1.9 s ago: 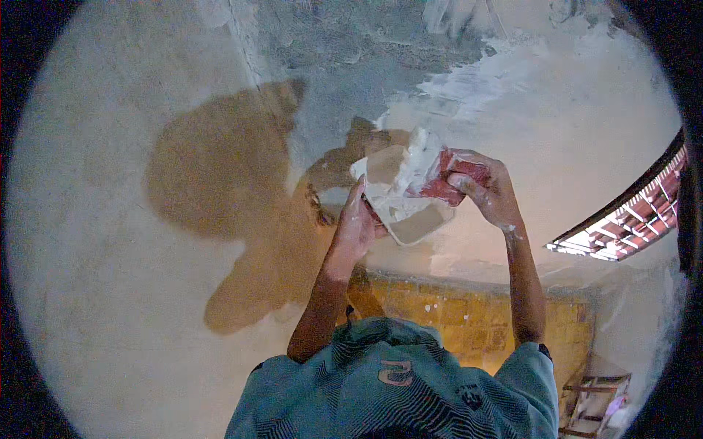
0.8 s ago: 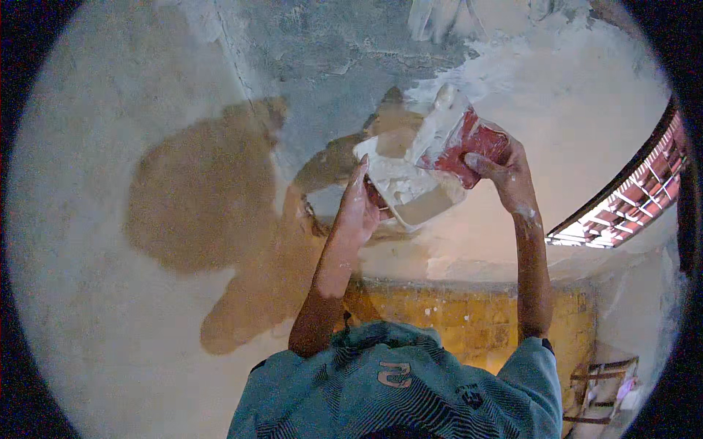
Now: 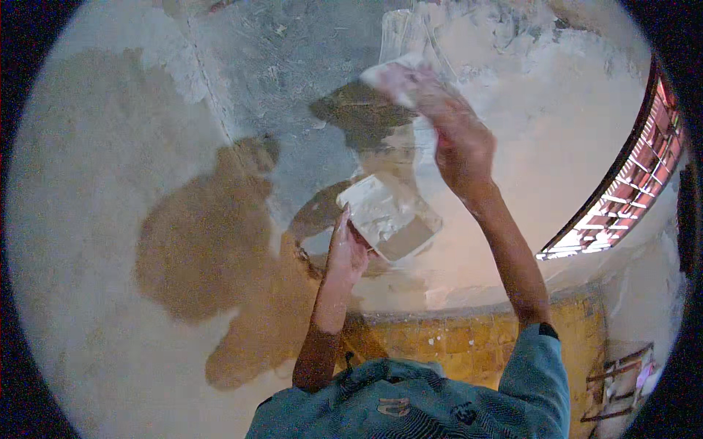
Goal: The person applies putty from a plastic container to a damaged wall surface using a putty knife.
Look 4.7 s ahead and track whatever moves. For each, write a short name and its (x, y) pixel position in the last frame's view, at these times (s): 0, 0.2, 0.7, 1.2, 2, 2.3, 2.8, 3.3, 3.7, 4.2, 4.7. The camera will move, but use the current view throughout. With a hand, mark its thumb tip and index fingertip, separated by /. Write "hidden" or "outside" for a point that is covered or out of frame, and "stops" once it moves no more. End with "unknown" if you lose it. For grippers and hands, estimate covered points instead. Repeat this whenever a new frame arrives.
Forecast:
clear plastic putty container: (389, 217) (380, 231) (359, 251) (354, 258) (359, 255) (360, 255) (367, 253) (386, 248) (390, 254) (397, 255) (408, 260)
red putty knife: (404, 83) (403, 87) (433, 108) (454, 137) (460, 66) (492, 94) (501, 55) (516, 21) (564, 64) (571, 73) (576, 68)
left hand: (344, 205)/(364, 197) (341, 224)/(360, 217) (319, 250)/(336, 237) (314, 257)/(332, 245) (319, 255)/(340, 243) (321, 254)/(340, 242) (327, 254)/(345, 239) (348, 249)/(361, 235) (357, 251)/(371, 241) (365, 254)/(379, 244) (375, 254)/(391, 243)
right hand: (422, 125)/(413, 93) (411, 130)/(395, 97) (438, 148)/(422, 121) (456, 174)/(444, 148) (462, 104)/(451, 73) (490, 122)/(482, 97) (500, 85)/(489, 55) (520, 56)/(510, 26) (568, 94)/(564, 65) (567, 100)/(562, 70) (580, 94)/(571, 64)

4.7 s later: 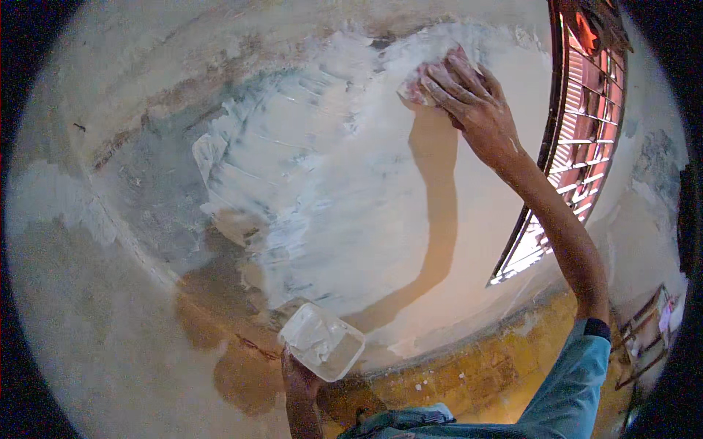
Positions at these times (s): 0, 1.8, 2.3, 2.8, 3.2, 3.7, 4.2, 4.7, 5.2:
clear plastic putty container: (322, 342) (328, 336) (332, 339) (326, 341) (302, 336) (276, 357) (278, 354) (278, 345) (281, 343)
red putty knife: (435, 79) (508, 40) (506, 43) (423, 37) (275, 179) (241, 221) (311, 203) (303, 202) (273, 195)
left hand: (286, 344)/(303, 330) (291, 335)/(310, 320) (295, 341)/(312, 326) (290, 347)/(305, 332) (272, 338)/(284, 329) (248, 358)/(260, 347) (257, 352)/(267, 342) (252, 350)/(263, 338) (261, 342)/(268, 331)
right hand: (454, 108)/(425, 78) (485, 54)/(494, 34) (479, 50)/(492, 44) (419, 51)/(424, 36) (289, 196)/(279, 168) (261, 243)/(240, 215) (332, 210)/(299, 202) (324, 209)/(291, 199) (291, 203)/(262, 189)

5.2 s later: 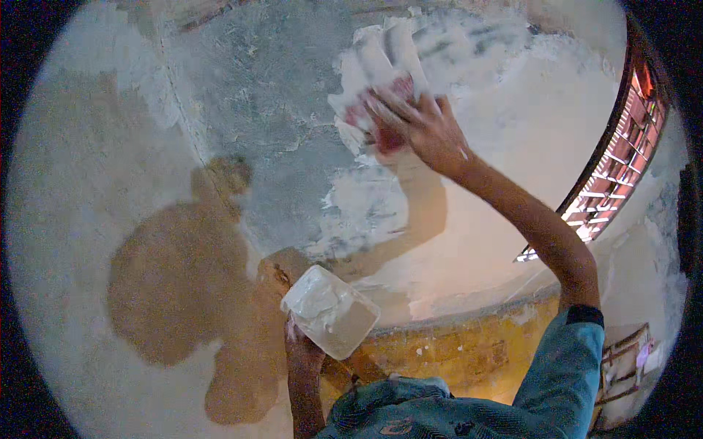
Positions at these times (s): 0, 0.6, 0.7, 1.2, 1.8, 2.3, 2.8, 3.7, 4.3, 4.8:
clear plastic putty container: (331, 312) (332, 317) (329, 320) (333, 318) (341, 312) (361, 328) (375, 326) (382, 315) (385, 310) (390, 312)
red putty knife: (380, 112) (345, 147) (364, 164) (347, 166) (409, 233) (372, 307) (393, 280) (408, 214) (409, 249) (411, 245)
left hand: (306, 310)/(311, 295) (294, 318)/(310, 303) (291, 318)/(308, 303) (292, 321)/(309, 304) (299, 308)/(318, 296) (312, 314)/(325, 300) (335, 311)/(353, 310) (344, 299)/(362, 301) (348, 294)/(358, 293) (355, 304)/(361, 296)
right hand: (398, 130)/(372, 99) (365, 159)/(331, 141) (377, 177)/(349, 157) (372, 186)/(342, 164) (417, 251)/(411, 244) (387, 303)/(358, 290) (403, 279)/(382, 266) (416, 238)/(410, 228) (424, 248)/(412, 241) (413, 250)/(402, 245)

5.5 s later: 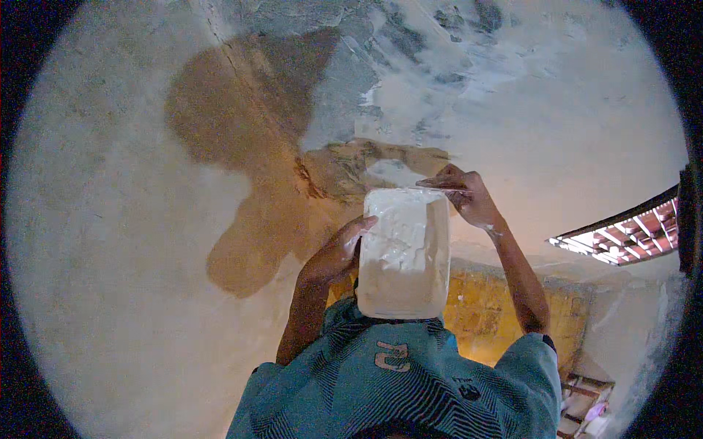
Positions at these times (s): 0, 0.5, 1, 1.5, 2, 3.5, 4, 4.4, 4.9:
clear plastic putty container: (403, 254) (390, 248) (391, 249) (391, 251) (397, 237) (373, 232) (345, 236) (330, 236) (332, 229)
red putty knife: (442, 187) (460, 140) (419, 205) (413, 168) (428, 178) (447, 175) (435, 81) (400, 122) (437, 108)
left hand: (372, 242)/(375, 221) (363, 218)/(378, 220) (361, 233)/(368, 213) (359, 232)/(370, 220) (354, 224)/(361, 214) (333, 223)/(358, 216) (307, 230)/(333, 225) (290, 233)/(311, 224) (289, 226)/(312, 219)
right hand: (447, 193)/(426, 185) (460, 164)/(458, 154) (438, 212)/(435, 205) (431, 182)/(431, 174) (436, 203)/(444, 207) (453, 196)/(447, 187) (442, 116)/(437, 88) (404, 149)/(392, 130) (423, 121)/(422, 115)

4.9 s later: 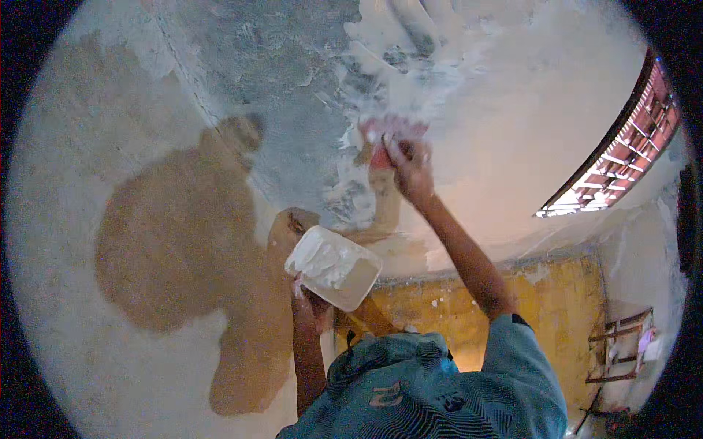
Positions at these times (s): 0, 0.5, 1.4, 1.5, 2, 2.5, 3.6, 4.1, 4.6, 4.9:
clear plastic putty container: (334, 269) (334, 266) (341, 260) (339, 263) (334, 266) (331, 267) (336, 267) (328, 283) (328, 290) (327, 296)
red putty knife: (391, 135) (383, 58) outside (413, 33) (405, 24) (396, 140) (340, 90) (358, 215) (368, 197) (370, 178)
left hand: (294, 276)/(313, 265) (297, 271)/(314, 257) (304, 270)/(321, 258) (304, 271)/(320, 258) (298, 273)/(314, 261) (294, 275)/(311, 262) (297, 275)/(313, 260) (292, 294)/(305, 282) (288, 303)/(304, 291) (287, 305)/(301, 293)
right hand: (383, 150)/(381, 145) (409, 93)/(388, 67) (456, 37)/(451, 5) (421, 66)/(419, 29) (418, 56)/(396, 20) (412, 161)/(391, 143) (353, 135)/(332, 103) (370, 229)/(357, 216) (375, 213)/(361, 198) (378, 207)/(366, 190)

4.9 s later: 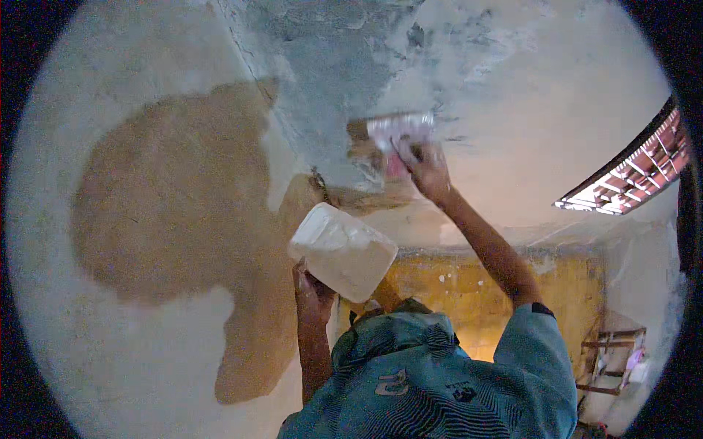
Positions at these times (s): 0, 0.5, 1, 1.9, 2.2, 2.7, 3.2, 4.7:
clear plastic putty container: (343, 252) (342, 259) (342, 259) (365, 247) (403, 236) (425, 235) (411, 223) (379, 203)
red putty knife: (400, 136) (400, 159) (395, 184) (441, 182) (475, 187) (450, 219) (426, 218) (421, 157)
left hand: (300, 258)/(316, 247) (301, 263)/(320, 252) (299, 265)/(317, 253) (325, 252)/(339, 243) (361, 241)/(372, 231) (394, 239)/(404, 230) (377, 227)/(394, 218) (335, 212)/(353, 195)
right hand: (404, 166)/(394, 148) (405, 168)/(404, 163) (401, 197)/(390, 184) (461, 190)/(453, 185) (488, 200)/(480, 195) (467, 218)/(452, 195) (442, 216)/(426, 191) (437, 173)/(435, 152)

